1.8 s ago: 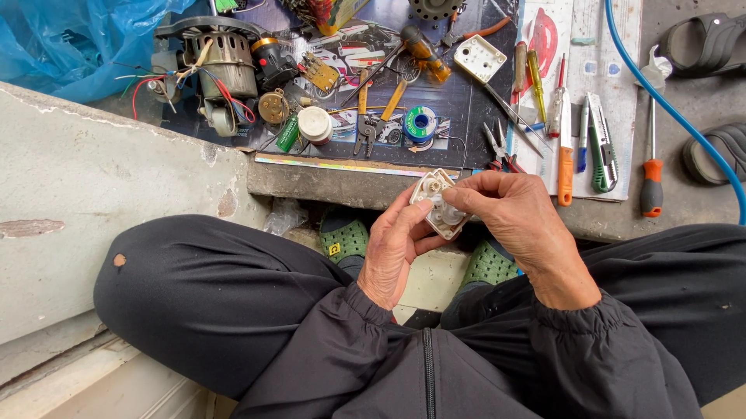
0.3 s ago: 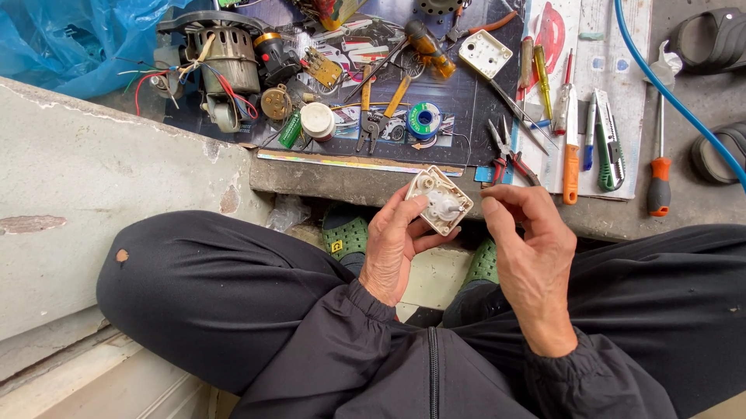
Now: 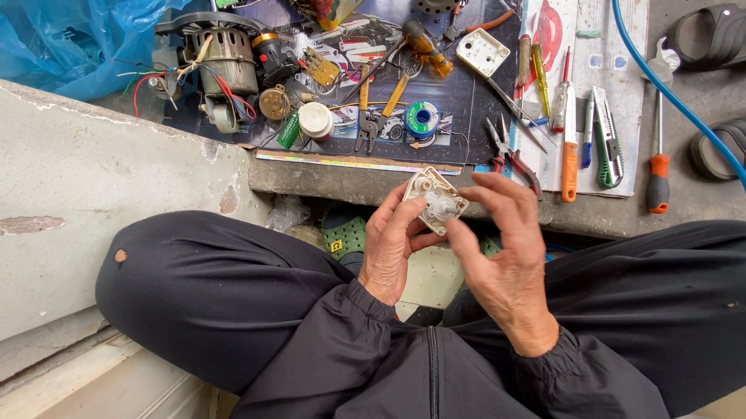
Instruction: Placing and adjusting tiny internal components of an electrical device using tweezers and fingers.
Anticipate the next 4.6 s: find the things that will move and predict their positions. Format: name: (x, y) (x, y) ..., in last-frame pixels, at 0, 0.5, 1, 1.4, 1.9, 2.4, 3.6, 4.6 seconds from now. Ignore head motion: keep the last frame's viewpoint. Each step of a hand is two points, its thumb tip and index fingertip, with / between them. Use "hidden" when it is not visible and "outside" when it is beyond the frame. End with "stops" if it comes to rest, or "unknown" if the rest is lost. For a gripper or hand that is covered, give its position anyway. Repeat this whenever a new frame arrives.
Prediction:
left hand: (422, 201)/(424, 180) (424, 203)/(424, 181) (410, 195)/(424, 179) (410, 198)/(425, 180) (414, 202)/(425, 181) (415, 206)/(427, 176) (421, 209)/(426, 172) (422, 216)/(423, 178)
right hand: (449, 216)/(463, 186) (430, 215)/(444, 196) (433, 212)/(446, 201) (433, 214)/(446, 203) (433, 214)/(446, 205) (435, 217)/(448, 205) (443, 221)/(452, 204) (434, 226)/(445, 207)

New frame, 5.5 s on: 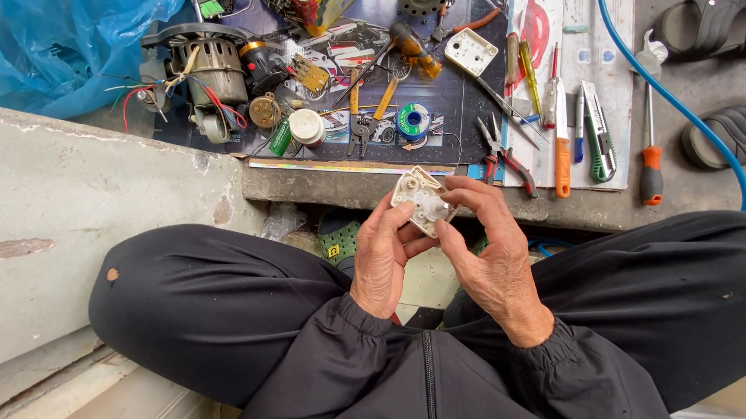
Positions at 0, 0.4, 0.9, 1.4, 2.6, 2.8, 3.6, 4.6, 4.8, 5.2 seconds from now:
white plastic timer housing with gears: (423, 201) (418, 196) (430, 200) (432, 201) (411, 191) (416, 189) (419, 188) (420, 189) stops
left hand: (403, 212)/(415, 183) (404, 203)/(401, 180) (431, 213)/(407, 172) (428, 215)/(413, 185) (398, 212)/(398, 189) (401, 212)/(402, 187) (408, 214)/(402, 192) (400, 204)/(400, 188) (402, 205)/(402, 188) (407, 205)/(405, 187)
right hand: (442, 231)/(446, 197) (436, 215)/(448, 181) (440, 209)/(455, 174) (438, 208)/(454, 175) (435, 227)/(426, 222) (428, 224)/(414, 221) (427, 225)/(428, 217) (423, 212)/(424, 207) (425, 211)/(428, 205) (431, 211)/(434, 203)

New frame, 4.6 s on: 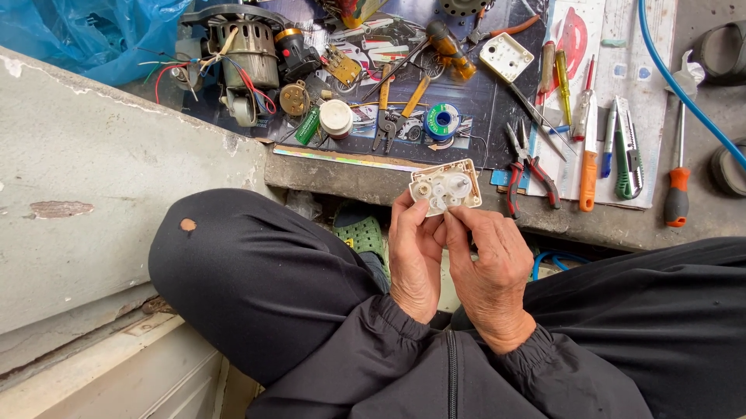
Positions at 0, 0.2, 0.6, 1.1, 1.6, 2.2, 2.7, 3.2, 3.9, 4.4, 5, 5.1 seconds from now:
white plastic timer housing with gears: (445, 187) (449, 186) (451, 186) (449, 187) (449, 188) (448, 191) (452, 193) (457, 198) stops
left hand: (425, 201)/(425, 186) (427, 201)/(427, 186) (431, 202)/(429, 186) (434, 204)/(424, 180) (437, 211)/(429, 180) (444, 214)/(433, 170) (442, 213)/(436, 174) (444, 204)/(438, 180) (444, 203)/(447, 183) (449, 204)/(448, 183) stops
right hand: (448, 209)/(451, 204) (450, 208)/(454, 203) (457, 209)/(460, 202) (455, 211)/(458, 204) (467, 212)/(470, 208) (488, 211)/(490, 207) (489, 210)/(493, 207) (491, 211)/(496, 206) (478, 213)/(484, 210) (474, 214)/(480, 211) (482, 212)/(488, 210) (483, 212)/(489, 211)

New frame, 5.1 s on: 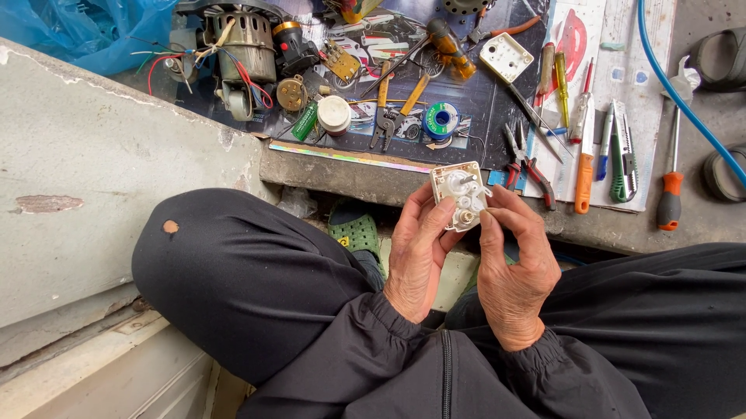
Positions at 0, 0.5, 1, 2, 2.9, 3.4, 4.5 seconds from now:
small white plastic forked lever: (484, 196) (493, 194) (493, 195) (499, 193) (499, 193) (492, 196) (487, 197)
right hand: (483, 210)/(489, 209) (501, 210)/(506, 208) (504, 209)/(508, 208) (518, 202)/(510, 204) (518, 202)/(510, 204) (509, 203)/(504, 206) (502, 202)/(498, 210)

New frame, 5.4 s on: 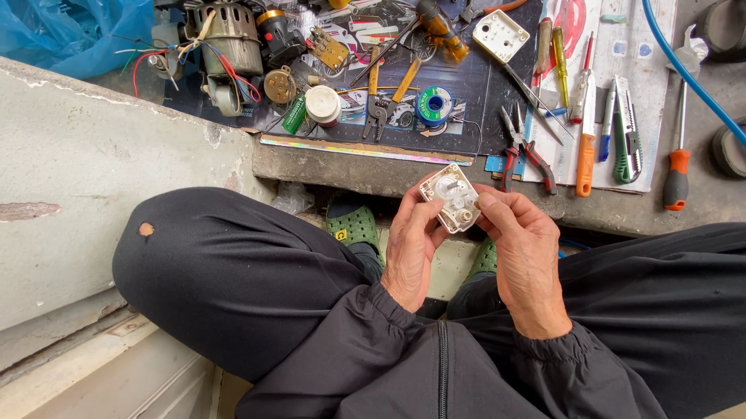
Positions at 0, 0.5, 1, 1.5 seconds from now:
left hand: (441, 200)/(440, 171) (442, 199)/(442, 178) (445, 197)/(448, 182) (445, 194)/(448, 183)

